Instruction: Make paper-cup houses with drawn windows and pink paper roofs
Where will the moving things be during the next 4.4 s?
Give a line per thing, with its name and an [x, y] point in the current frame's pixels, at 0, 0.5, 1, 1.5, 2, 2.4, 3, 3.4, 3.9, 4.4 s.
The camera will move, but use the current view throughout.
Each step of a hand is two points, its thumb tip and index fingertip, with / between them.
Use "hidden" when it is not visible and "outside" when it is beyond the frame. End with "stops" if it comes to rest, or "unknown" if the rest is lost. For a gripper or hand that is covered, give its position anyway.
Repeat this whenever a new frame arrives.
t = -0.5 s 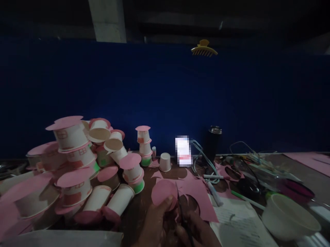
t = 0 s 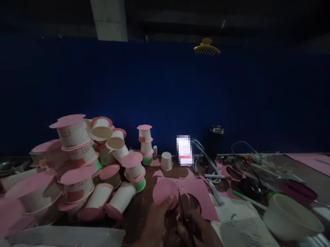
right hand: [177, 226]/[178, 223] [177, 225]/[178, 225] [178, 225]/[179, 225] [182, 221]/[181, 221] [183, 223]/[178, 215] [182, 224]/[180, 220] stops

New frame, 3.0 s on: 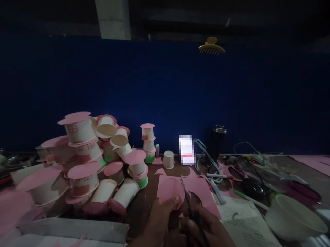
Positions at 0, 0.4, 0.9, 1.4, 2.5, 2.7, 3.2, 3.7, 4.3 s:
pink paper circle: [171, 193] [171, 194] [171, 194] [169, 193] [167, 187] [167, 187] [171, 189] stops
left hand: [182, 196]/[185, 206] [181, 197]/[184, 207] [179, 195]/[178, 204] [176, 193]/[175, 201] [170, 186]/[170, 188] [170, 186]/[169, 188] [172, 188]/[171, 192] unknown

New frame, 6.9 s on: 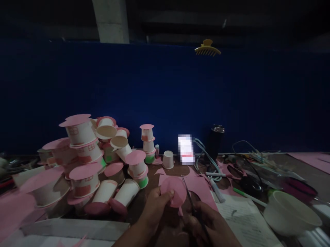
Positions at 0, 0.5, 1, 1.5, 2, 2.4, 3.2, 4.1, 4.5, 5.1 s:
pink paper circle: [173, 191] [173, 192] [172, 191] [168, 189] [168, 187] [171, 189] [172, 191] stops
black-handled scissors: [193, 207] [192, 207] [192, 207] [197, 200] [195, 203] [191, 206] stops
left hand: [175, 190]/[175, 196] [175, 190]/[172, 198] [175, 189]/[175, 193] [172, 186]/[170, 182] [170, 185]/[169, 182] [171, 186]/[170, 183] [173, 188]/[172, 184] stops
right hand: [186, 218]/[186, 215] [186, 220]/[186, 214] [185, 218]/[185, 215] [191, 209]/[191, 207] [188, 211]/[190, 210] [184, 218]/[184, 216] [185, 217]/[186, 217] [185, 218]/[186, 217] [185, 219]/[184, 215] [185, 219]/[187, 217]

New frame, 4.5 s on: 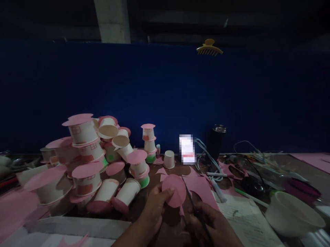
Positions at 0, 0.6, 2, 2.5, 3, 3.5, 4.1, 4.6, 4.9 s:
pink paper circle: [174, 191] [174, 191] [175, 192] [174, 191] [174, 184] [171, 179] [177, 185] stops
black-handled scissors: [193, 207] [194, 207] [195, 208] [195, 207] [199, 201] [190, 205] [186, 212] stops
left hand: [175, 187]/[173, 184] [176, 187]/[175, 183] [176, 188]/[176, 184] [174, 187]/[174, 186] [174, 187]/[172, 186] [171, 181]/[168, 180] [175, 186]/[173, 186] stops
right hand: [186, 218]/[185, 215] [187, 219]/[188, 216] [187, 218]/[187, 213] [189, 215]/[189, 214] [194, 210]/[197, 204] [184, 221]/[182, 212] [181, 227]/[179, 220] [181, 225]/[180, 223] [181, 225]/[182, 225]

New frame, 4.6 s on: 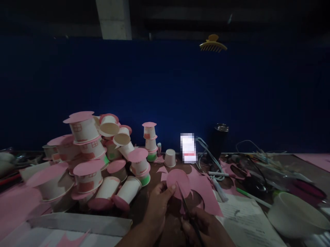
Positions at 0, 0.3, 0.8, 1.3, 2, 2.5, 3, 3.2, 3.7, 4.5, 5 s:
pink paper circle: [178, 184] [178, 184] [177, 184] [172, 180] [200, 208] [205, 216] [204, 213] [202, 211] [189, 192] [190, 199] [191, 219]
black-handled scissors: [187, 211] [187, 210] [189, 211] [186, 217] [187, 198] [187, 197] [187, 197] [188, 195] [198, 210] [220, 191] [220, 191]
left hand: [176, 185]/[175, 184] [176, 185]/[175, 184] [176, 185]/[174, 184] [172, 182]/[170, 182] [192, 203]/[190, 207] [198, 216]/[198, 220] [195, 210]/[196, 212] [194, 208]/[196, 210] [184, 192]/[184, 195] [189, 203]/[186, 198] [183, 214]/[190, 209]
right hand: [182, 224]/[181, 221] [182, 224]/[183, 223] [182, 223]/[184, 225] [189, 239]/[192, 225] [192, 225]/[189, 228] unknown

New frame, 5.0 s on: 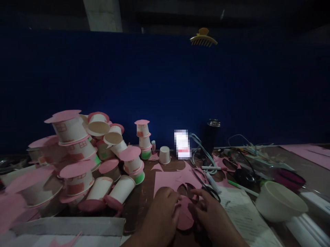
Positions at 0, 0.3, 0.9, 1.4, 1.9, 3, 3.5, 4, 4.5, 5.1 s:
pink paper circle: [185, 213] [187, 216] [184, 216] [184, 216] [184, 218] [180, 216] [176, 222] [174, 222] stops
white glue stick: [213, 184] [213, 184] [213, 184] [213, 184] [212, 181] [197, 200] [188, 206] [183, 207] [180, 211] [179, 222]
left hand: [176, 209]/[184, 203] [184, 219]/[187, 208] [181, 204]/[180, 212] [180, 206]/[180, 212] [180, 206]/[180, 211] [179, 205]/[177, 211] [177, 210]/[178, 211] [174, 207]/[176, 211] stops
right hand: [190, 202]/[190, 194] [188, 199]/[187, 193] [202, 187]/[200, 186] [245, 148]/[237, 147] [212, 180]/[213, 179] [196, 192]/[194, 197] [186, 209]/[183, 205] [182, 212]/[179, 209] [180, 216]/[176, 217] [180, 228]/[180, 235]

